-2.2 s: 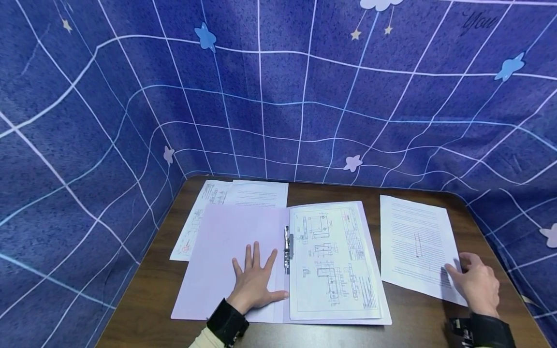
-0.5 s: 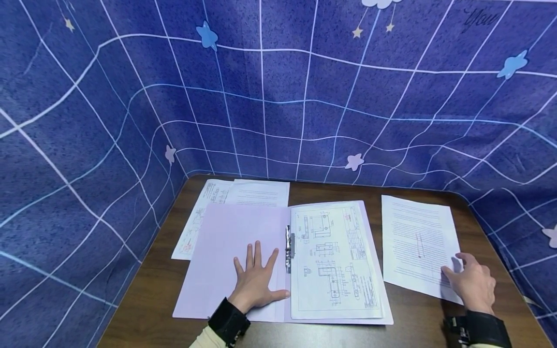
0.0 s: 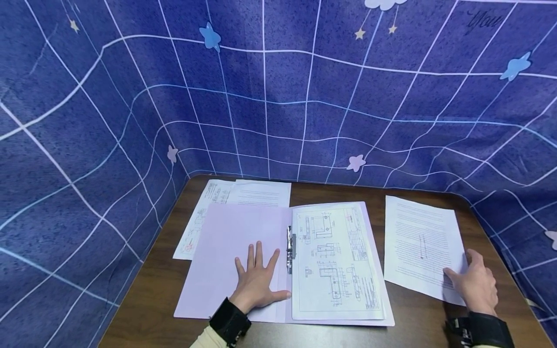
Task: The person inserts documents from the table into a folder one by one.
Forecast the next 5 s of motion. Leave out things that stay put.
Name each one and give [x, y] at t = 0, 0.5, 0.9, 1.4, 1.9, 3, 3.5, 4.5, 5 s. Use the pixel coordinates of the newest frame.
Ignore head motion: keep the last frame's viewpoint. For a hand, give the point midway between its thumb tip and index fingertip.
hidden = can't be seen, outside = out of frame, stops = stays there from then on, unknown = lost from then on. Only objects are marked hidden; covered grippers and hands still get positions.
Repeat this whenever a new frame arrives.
printed text sheet with red marks: [423, 246] [425, 247] [425, 247] [425, 247] [430, 239] [439, 220] [433, 220] [404, 229] [382, 233]
right hand: [453, 263] [457, 272] [457, 274] [460, 267] [471, 256] [488, 244] [484, 244] [449, 247] [423, 246]

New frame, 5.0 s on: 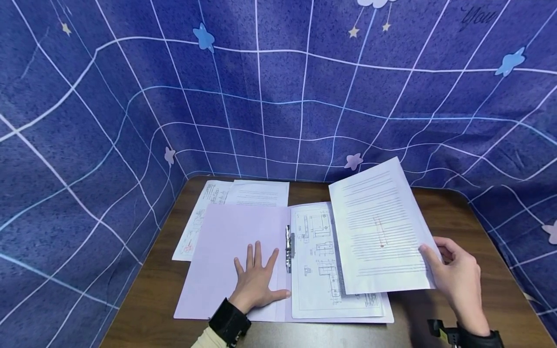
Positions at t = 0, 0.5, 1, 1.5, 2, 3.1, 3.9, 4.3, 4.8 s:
printed text sheet with red marks: [379, 231] [363, 238] [348, 245] [340, 249] [335, 252] [332, 257] stops
right hand: [420, 243] [401, 247] [384, 251] [374, 255] [367, 260] [367, 267] [365, 268] [367, 271] [372, 277]

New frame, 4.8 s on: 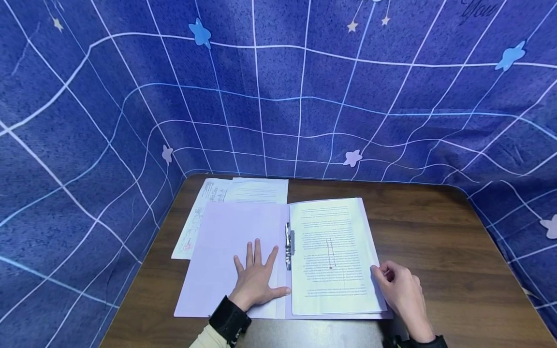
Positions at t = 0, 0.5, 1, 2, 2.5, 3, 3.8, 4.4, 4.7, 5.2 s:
right hand: [371, 273] [370, 277] [366, 277] [353, 271] [349, 272] [348, 273] [350, 277] stops

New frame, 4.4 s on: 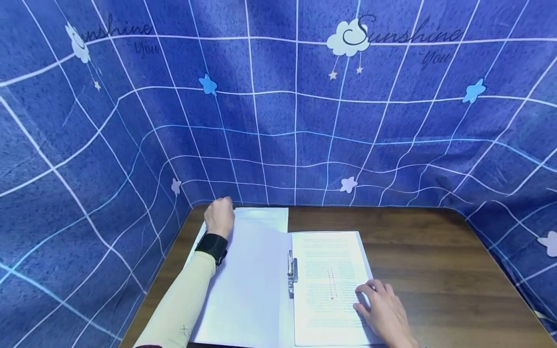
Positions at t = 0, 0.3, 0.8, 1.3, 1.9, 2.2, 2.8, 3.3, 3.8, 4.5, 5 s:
technical drawing sheet with red stamp: [198, 243] [198, 243] [198, 243] [198, 243] [219, 217] [218, 220] [219, 217] [220, 208] [225, 198] [262, 192] [285, 211]
left hand: [223, 206] [215, 212] [212, 218] [214, 221] [205, 215] [199, 216] [202, 210] [205, 192] [211, 179] [229, 170] [245, 183]

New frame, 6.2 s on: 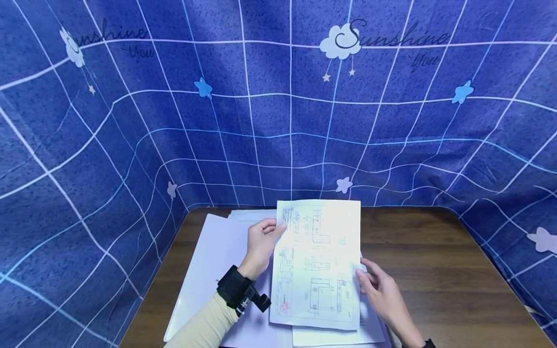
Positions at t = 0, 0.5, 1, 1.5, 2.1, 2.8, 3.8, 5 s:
technical drawing sheet with red stamp: [317, 263] [320, 267] [326, 269] [336, 268] [340, 271] [341, 274] [331, 278] [326, 281]
left hand: [279, 223] [282, 227] [283, 233] [284, 251] [281, 287] [281, 294] [281, 293] unknown
right hand: [353, 264] [349, 273] [353, 271] [363, 267] [368, 271] [368, 274] [359, 276] [357, 276]

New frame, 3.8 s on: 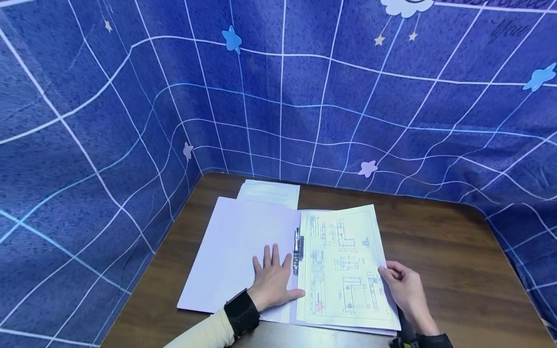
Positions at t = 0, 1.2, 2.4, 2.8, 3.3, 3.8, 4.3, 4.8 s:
right hand: [374, 266] [372, 266] [345, 281] [344, 281] [345, 281] [357, 250] [355, 214] [328, 191]

